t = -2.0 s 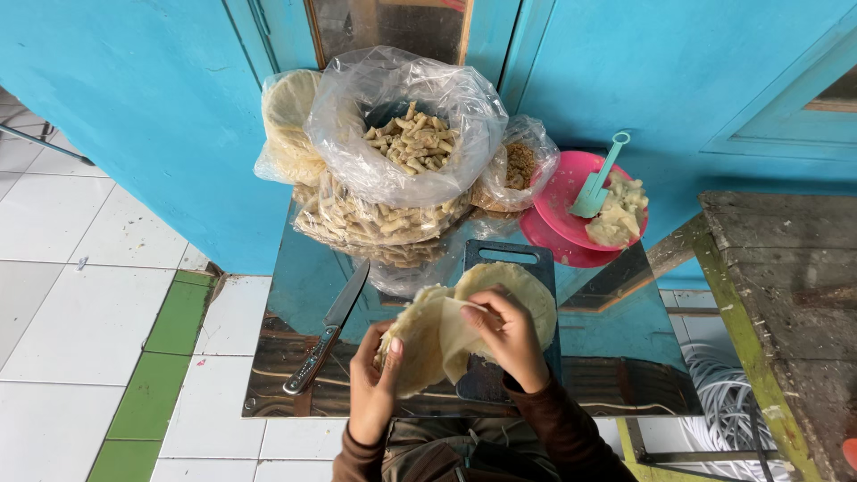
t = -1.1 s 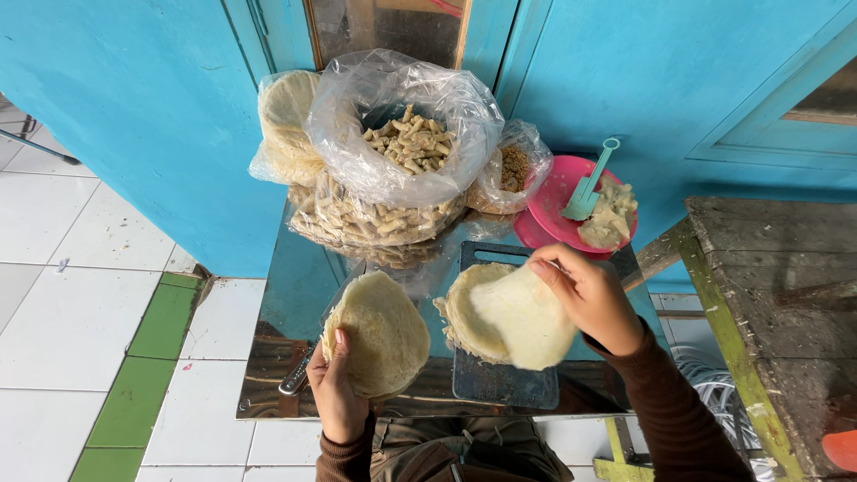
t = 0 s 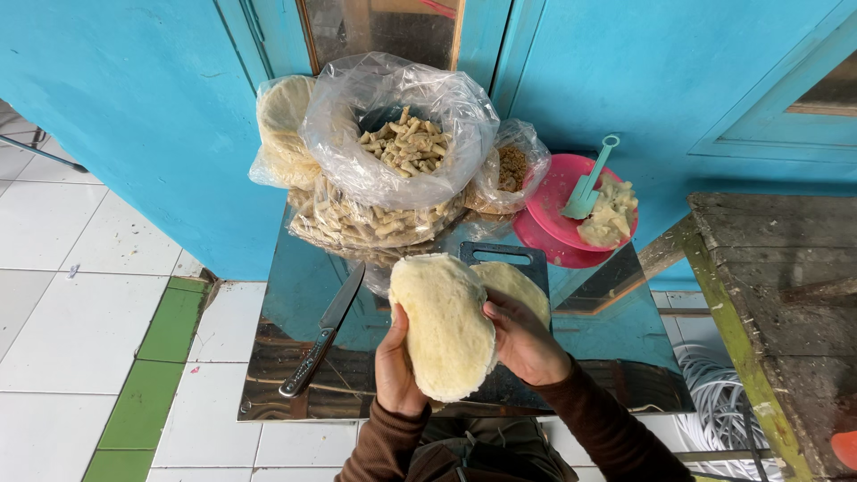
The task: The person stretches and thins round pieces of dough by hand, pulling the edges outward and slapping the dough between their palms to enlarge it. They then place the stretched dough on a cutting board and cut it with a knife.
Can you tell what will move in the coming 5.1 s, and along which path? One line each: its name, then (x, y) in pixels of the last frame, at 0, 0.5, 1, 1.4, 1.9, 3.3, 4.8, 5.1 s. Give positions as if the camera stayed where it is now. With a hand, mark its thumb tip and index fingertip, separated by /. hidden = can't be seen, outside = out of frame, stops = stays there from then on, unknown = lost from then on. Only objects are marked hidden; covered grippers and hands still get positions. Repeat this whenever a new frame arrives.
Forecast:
stack of round dough wrappers: (443, 325) (429, 332) (435, 307) (432, 302) (444, 315) (467, 280) (472, 292) (444, 291)
left hand: (396, 307)/(427, 287) (397, 345)/(433, 313) (413, 325)/(406, 285) (427, 336)/(400, 290) (432, 352)/(412, 290) (457, 296)/(459, 264) (474, 323)/(476, 304) (432, 309)/(439, 287)
right hand: (491, 307)/(470, 289) (455, 316)/(448, 297) (444, 360)/(447, 335) (449, 354)/(452, 334) (454, 335)/(451, 335) (479, 294)/(476, 296) (486, 312)/(483, 295) (505, 292)/(503, 283)

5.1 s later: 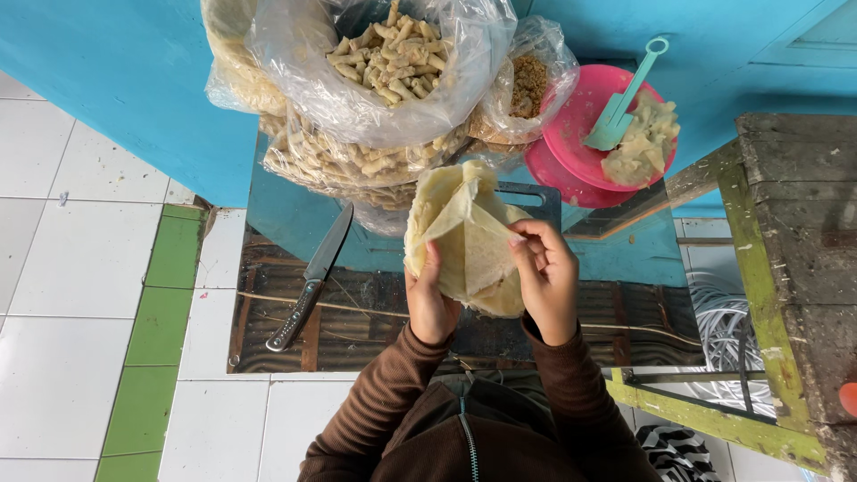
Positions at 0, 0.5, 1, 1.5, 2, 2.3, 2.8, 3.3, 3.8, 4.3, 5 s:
stack of round dough wrappers: (445, 230) (451, 242) (417, 260) (399, 246) (404, 247) (412, 250) (428, 233) (453, 232) (439, 231) (438, 231) (441, 238)
thin round dough wrapper: (485, 244) (512, 261) (613, 212) (500, 257) (499, 264) (502, 263) (512, 255) stops
left hand: (431, 250)/(440, 225) (414, 229)/(445, 209) (371, 221)/(406, 216) (350, 224)/(380, 209) (357, 225)/(387, 210) (366, 224)/(398, 212) (369, 224)/(413, 208) (390, 256)/(445, 220) (404, 279)/(433, 226) (447, 264)/(427, 220) (425, 265)/(433, 227)
right hand: (511, 234)/(510, 224) (536, 229)/(526, 221) (614, 179)/(597, 173) (499, 290)/(490, 263) (522, 220)/(532, 212) (526, 219)/(534, 215) (522, 222)/(536, 200) (451, 292)/(458, 278) (458, 277)/(462, 267) (461, 273)/(460, 262) (478, 265)/(482, 240)

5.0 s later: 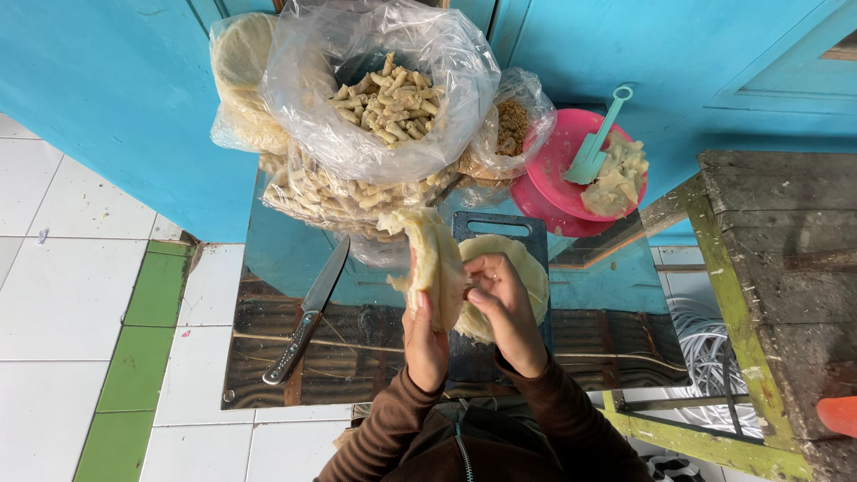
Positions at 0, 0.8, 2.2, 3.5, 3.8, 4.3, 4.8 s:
stack of round dough wrappers: (434, 268) (450, 284) (451, 277) (421, 307) (407, 309) (353, 288) (374, 296)
thin round dough wrapper: hidden (487, 298) (477, 297) (507, 308) (518, 309) (550, 214) (490, 284)
left hand: (419, 295)/(425, 257) (395, 308)/(442, 277) (441, 305)/(441, 272) (383, 278)/(404, 267) (361, 280)/(379, 269) (302, 276)/(326, 256) (321, 285)/(344, 264)
right hand: (470, 293)/(473, 269) (503, 269)/(496, 253) (465, 288)/(463, 274) (523, 277)/(517, 272) (543, 281)/(537, 276) (557, 202)/(549, 194) (485, 324)/(486, 301)

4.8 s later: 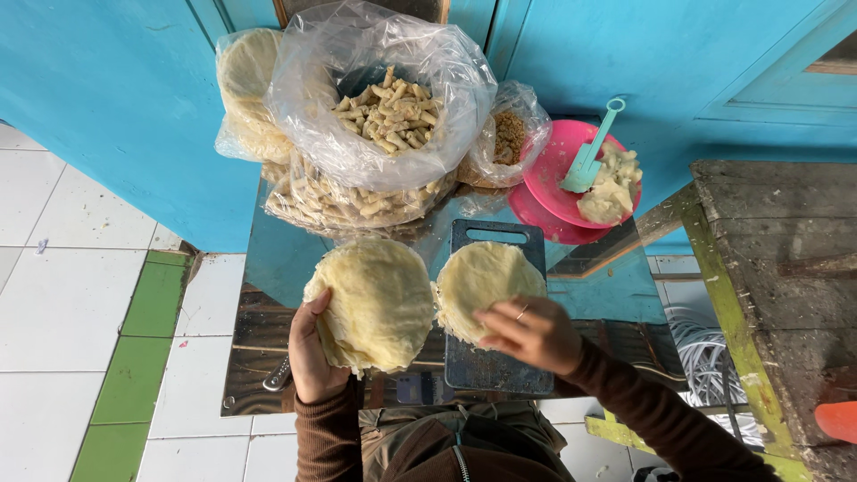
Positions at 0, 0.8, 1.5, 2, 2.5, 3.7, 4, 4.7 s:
stack of round dough wrappers: (374, 304) (404, 309) (454, 279) (441, 297) (446, 325) (381, 296) (387, 296) (404, 303)
thin round dough wrapper: (489, 288) (497, 295) (520, 272) (520, 272) (520, 272) hidden hidden hidden
thin round dough wrapper: hidden hidden hidden (484, 301) (505, 313) (490, 286) (492, 297) (496, 297)
left hand: (321, 293)/(344, 272) (359, 295)/(383, 278) (434, 296)/(448, 271) (432, 300)/(423, 256) (416, 296)/(417, 256) (339, 297)/(336, 264) (346, 297)/(347, 265) (359, 307)/(364, 274)
right hand: (484, 331)/(485, 309) (533, 290)/(547, 290) (451, 326)/(457, 312) (507, 288)/(506, 277) (514, 283)/(506, 278) (469, 337)/(463, 315) (503, 255)/(505, 248) (490, 249)/(488, 233)

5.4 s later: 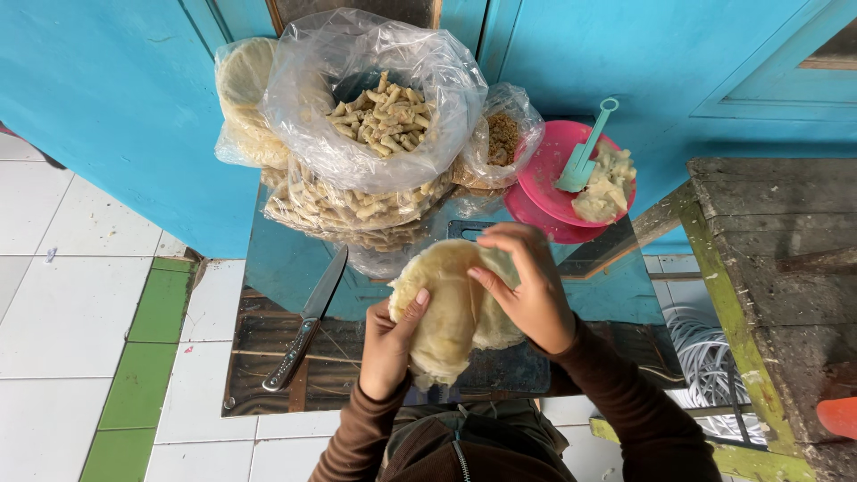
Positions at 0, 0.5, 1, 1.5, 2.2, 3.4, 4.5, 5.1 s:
stack of round dough wrappers: (439, 305) (429, 284) (414, 282) (425, 284) (448, 308) (417, 311) (376, 311) (372, 311)
thin round dough wrapper: hidden hidden hidden (461, 320) (500, 312) (483, 302) (485, 289) (481, 294)
left hand: (423, 301)/(436, 296) (393, 291)/(417, 275) (405, 302)/(407, 268) (444, 349)/(415, 270) (433, 357)/(426, 264) (403, 307)/(403, 290) (343, 304)/(336, 286) (340, 310)/(340, 291)
right hand: (476, 274)/(485, 246) (489, 286)/(494, 277) (476, 342)/(474, 326) (482, 323)/(469, 296) (494, 307)/(493, 292) (497, 298)/(495, 288) (499, 245)/(505, 228) (496, 336)/(490, 310)

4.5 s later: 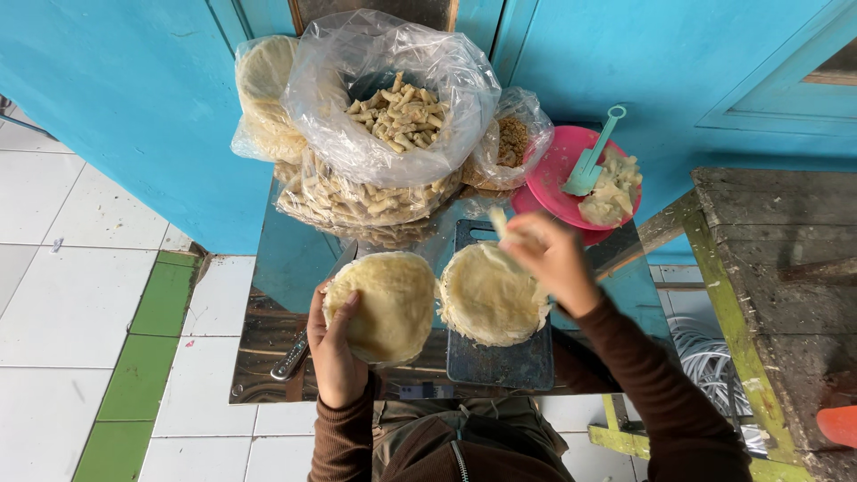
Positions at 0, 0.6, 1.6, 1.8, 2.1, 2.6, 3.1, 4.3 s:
stack of round dough wrappers: (382, 307) (378, 307) (454, 281) (453, 285) (452, 293) (460, 307) (464, 315) (459, 319)
thin round dough wrapper: (493, 287) (490, 288) (514, 260) stops
left hand: (350, 298)/(343, 281) (346, 305)/(347, 286) (423, 301)/(465, 284) (432, 311)/(467, 288) (455, 326)/(463, 299) (459, 336)/(463, 294) (452, 336)/(466, 301) (468, 326)/(476, 292)
right hand: (505, 246)/(511, 229) (500, 335)/(495, 310) (453, 339)/(460, 324) (461, 329)/(463, 319) (498, 296)/(487, 292) (483, 297)/(488, 291) (480, 294)/(490, 279) (483, 303)/(491, 285)

